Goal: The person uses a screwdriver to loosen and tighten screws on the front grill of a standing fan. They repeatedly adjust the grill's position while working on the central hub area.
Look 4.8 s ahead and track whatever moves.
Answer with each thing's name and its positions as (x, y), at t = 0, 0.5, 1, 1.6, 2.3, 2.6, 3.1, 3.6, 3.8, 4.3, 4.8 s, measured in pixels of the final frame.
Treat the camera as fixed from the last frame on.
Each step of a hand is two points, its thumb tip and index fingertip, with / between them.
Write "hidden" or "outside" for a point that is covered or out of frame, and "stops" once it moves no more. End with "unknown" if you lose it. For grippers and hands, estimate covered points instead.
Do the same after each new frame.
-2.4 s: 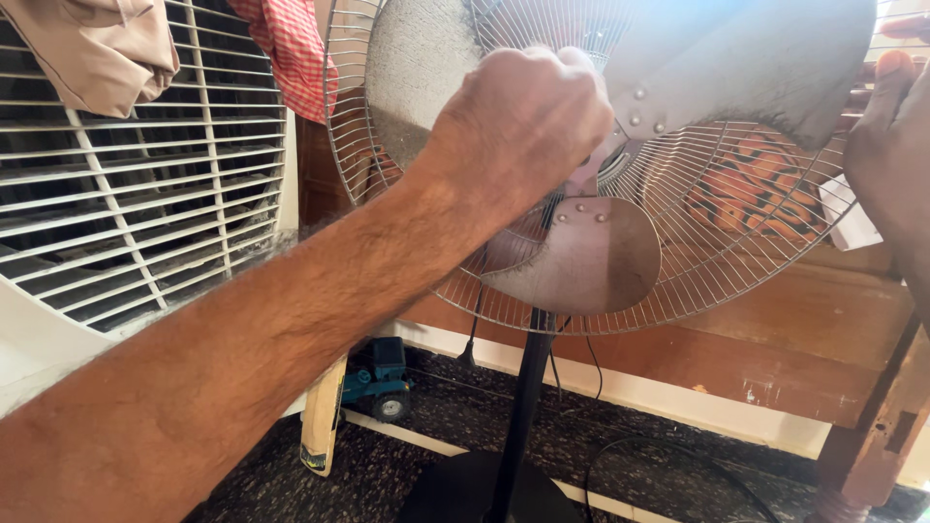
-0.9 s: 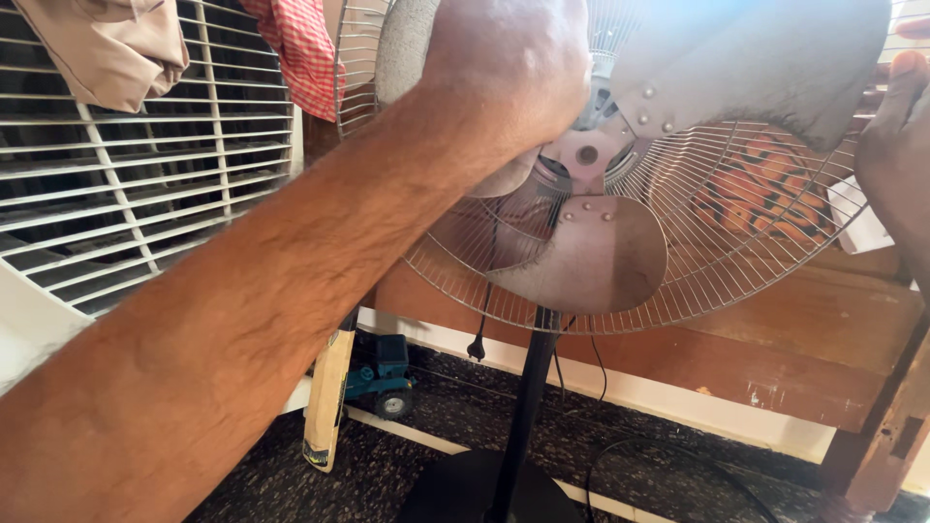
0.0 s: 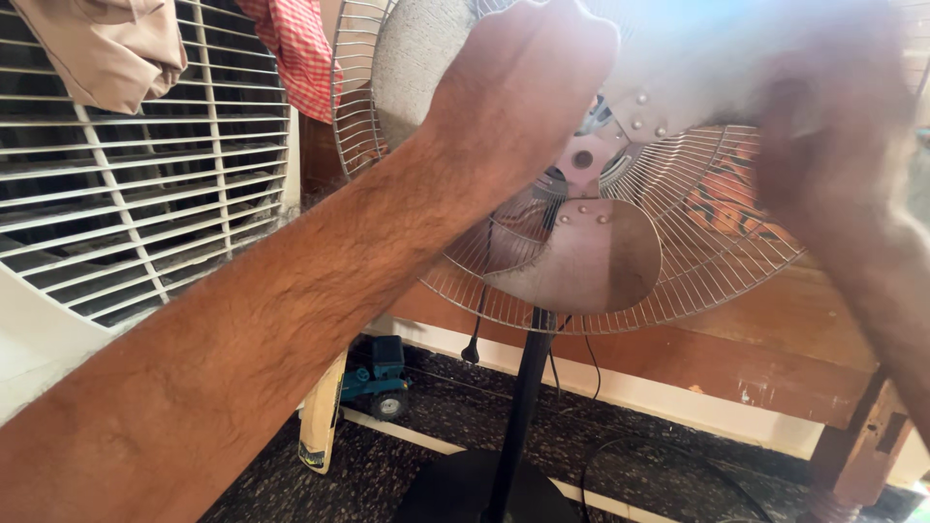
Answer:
blue-handled screwdriver: (596, 103) (584, 46) (594, 38) (625, 93) (633, 347) (601, 345) (590, 345) (589, 348) (587, 347) (590, 348) (575, 363)
left hand: (580, 71)/(586, 61) (584, 74)/(574, 52) (589, 58)/(580, 40) (489, 63)/outside (447, 283)/(366, 239) (461, 290)/(409, 273) (454, 291)/(447, 273) (455, 294)/(446, 275) (455, 295)/(447, 275) (455, 298)/(449, 280) (456, 313)/(451, 296)
right hand: (788, 77)/(781, 85) (585, 104)/(614, 66) (579, 87)/(625, 66) (627, 109)/(668, 73) (651, 403)/(653, 423) (620, 396)/(610, 398) (609, 399)/(597, 397) (607, 405)/(594, 399) (607, 404)/(596, 399) (611, 406)/(597, 397) (593, 415)/(578, 409)

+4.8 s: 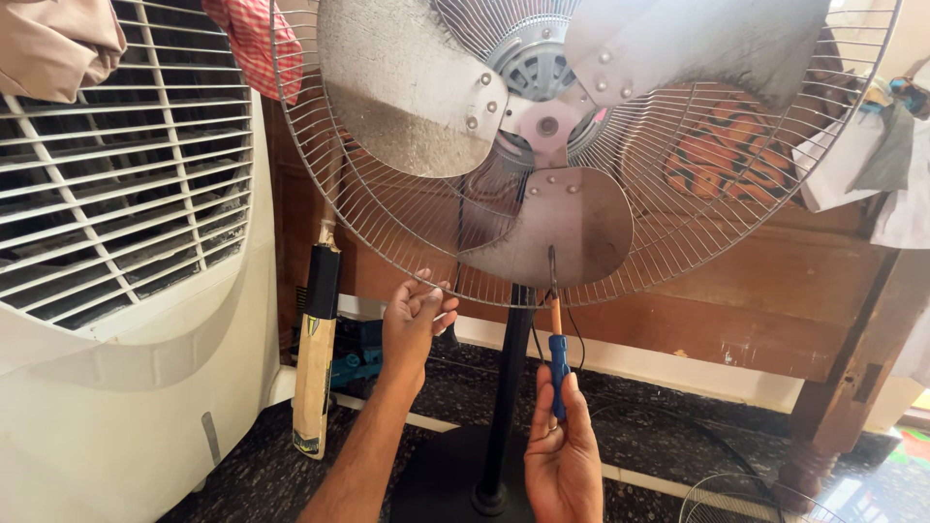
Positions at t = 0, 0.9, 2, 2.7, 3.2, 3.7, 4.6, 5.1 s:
blue-handled screwdriver: (557, 334) (551, 314) (529, 295) (534, 329) (638, 320) (672, 211) (679, 179) (706, 149)
left hand: (437, 291)/(431, 274) (532, 321)/(549, 328) (536, 317)/(532, 302) (539, 356)/(536, 332) (633, 363)/(639, 327) (644, 200)/(656, 202) (460, 152)/(426, 137) (321, 125)/(207, 99)
right hand: (575, 385)/(561, 379) (566, 369)/(558, 360) (540, 352)/(540, 347) (541, 385)/(544, 379) (626, 399)/(659, 375) (678, 254)/(703, 224) (677, 202)/(720, 187) (707, 184)/(751, 161)

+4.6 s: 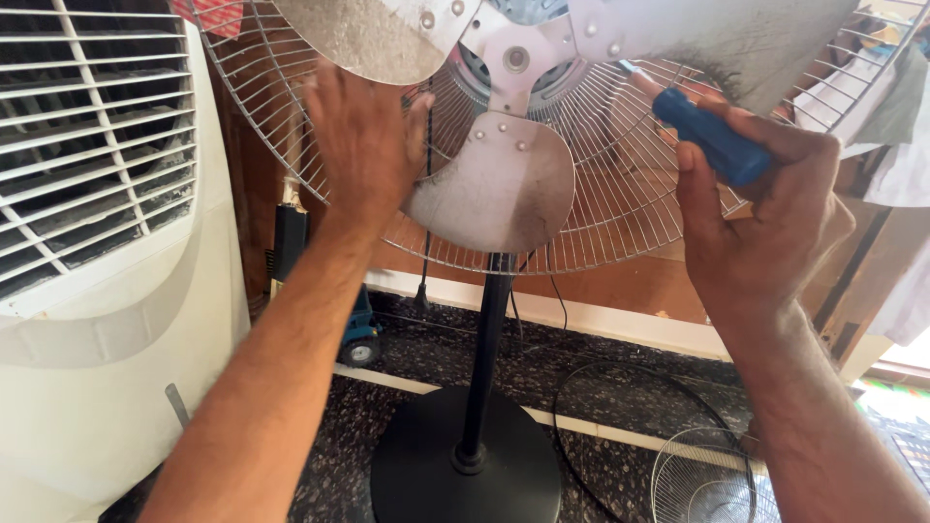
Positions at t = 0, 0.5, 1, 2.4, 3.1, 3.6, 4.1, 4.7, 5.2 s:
blue-handled screwdriver: (690, 121) (728, 79) (696, 98) (719, 76) (674, 88) (627, 105) (641, 94) (631, 81) (628, 48)
left hand: (428, 100)/(388, 82) (259, 66)/(103, 26) (279, 84)/(276, 64) (273, 87)/(268, 70) stops
right hand: (686, 151)/(742, 128) (726, 125)/(788, 90) (702, 126)/(766, 101) (717, 109)/(780, 80) (673, 117)/(724, 84) (639, 164)/(645, 123) (631, 137)/(660, 105) (644, 116)/(647, 81) (674, 66)/(672, 65)

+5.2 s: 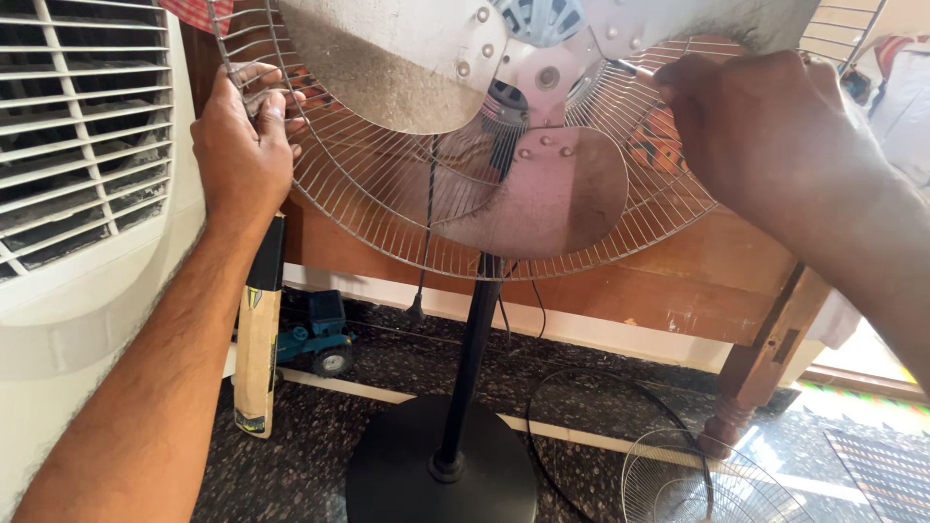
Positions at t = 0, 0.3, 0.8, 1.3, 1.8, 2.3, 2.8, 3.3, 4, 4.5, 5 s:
blue-handled screwdriver: (642, 76) (639, 85) (659, 91) (641, 96) (611, 139) (576, 170) (496, 212) (495, 215) (569, 210) (609, 183) (649, 160)
standing fan with wire grill and metal blades: (548, 81) (547, 84) (551, 88) (545, 90) (538, 89) (505, 86) (493, 87) (495, 89) (511, 90) (522, 92) (526, 94)
left hand: (279, 96)/(274, 76) (294, 110)/(285, 71) (428, 260)/(407, 230) (508, 317)/(489, 288) (505, 313)/(486, 290) stops
right hand: (686, 95)/(681, 93) (688, 122)/(664, 92) (688, 131)/(677, 101) (675, 135)/(658, 104) (645, 182)/(614, 139) (598, 208)/(570, 156) (513, 232)/(498, 176) (515, 235)/(499, 191) (584, 232)/(570, 194) (631, 214)/(618, 179) (653, 186)/(651, 146)

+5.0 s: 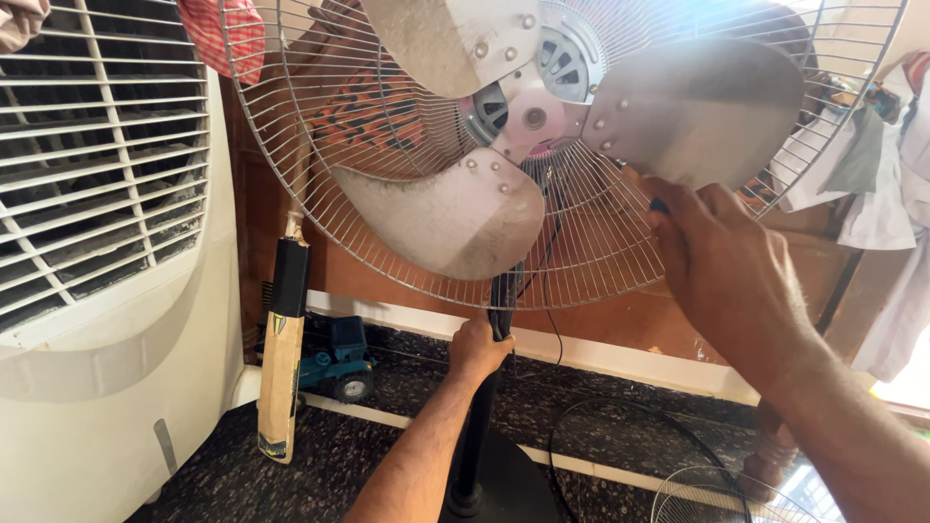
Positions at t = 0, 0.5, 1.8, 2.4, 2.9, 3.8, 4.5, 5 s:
blue-handled screwdriver: (647, 192) (652, 146) (635, 135) (628, 133) (619, 129) (640, 141) (627, 135) (626, 117)
standing fan with wire grill and metal blades: (535, 122) (533, 120) (569, 121) (570, 123) (566, 115) (545, 124) stops
left hand: (512, 341)/(494, 317) (512, 339)/(493, 316) (513, 341)/(495, 311) (513, 341)/(496, 313) (523, 348)/(490, 305) (607, 201)/(634, 225) (605, 180)/(628, 207) (653, 167)/(690, 174)
right hand: (651, 218)/(650, 177) (669, 194)/(666, 151) (663, 184)/(655, 144) (651, 179)/(646, 141) (646, 209)/(639, 134) (649, 211)/(650, 144) (636, 197)/(637, 133) (662, 95)/(675, 57)

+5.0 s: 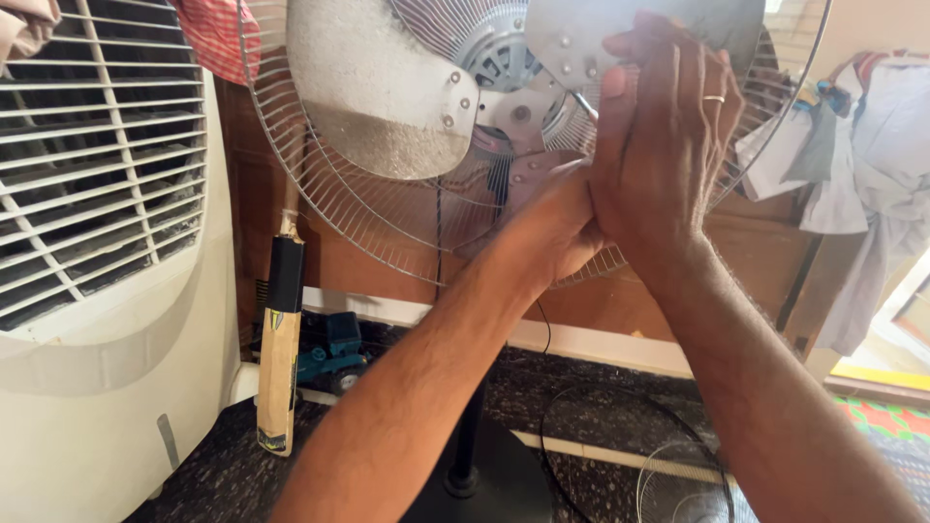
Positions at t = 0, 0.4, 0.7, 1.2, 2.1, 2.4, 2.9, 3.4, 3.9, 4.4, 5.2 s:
blue-handled screwdriver: (590, 112) (611, 155) (606, 148) (609, 155) (541, 157) (552, 114) (557, 104) (569, 101) (569, 94) (567, 104) (571, 92)
standing fan with wire grill and metal blades: (520, 118) (511, 118) (505, 113) (507, 115) (482, 114) (482, 107) (477, 109) (479, 107) (479, 108) (478, 110) (487, 109)
left hand: (614, 155)/(646, 159) (607, 134)/(623, 147) (597, 140)/(619, 146) (604, 131)/(632, 147) (538, 182)/(515, 156) (531, 148)/(513, 114) (536, 147)/(528, 121) (554, 146)/(543, 119) (553, 141)/(545, 112) (550, 149)/(542, 120) (559, 141)/(546, 117)
right hand: (612, 93)/(623, 61) outside outside outside (775, 28)/(782, 2) (769, 42)/(769, 28) (772, 52)/(768, 63) (767, 47)/(765, 59) (778, 48)/(767, 50) (774, 45)/(766, 32) (782, 44)/(779, 30)

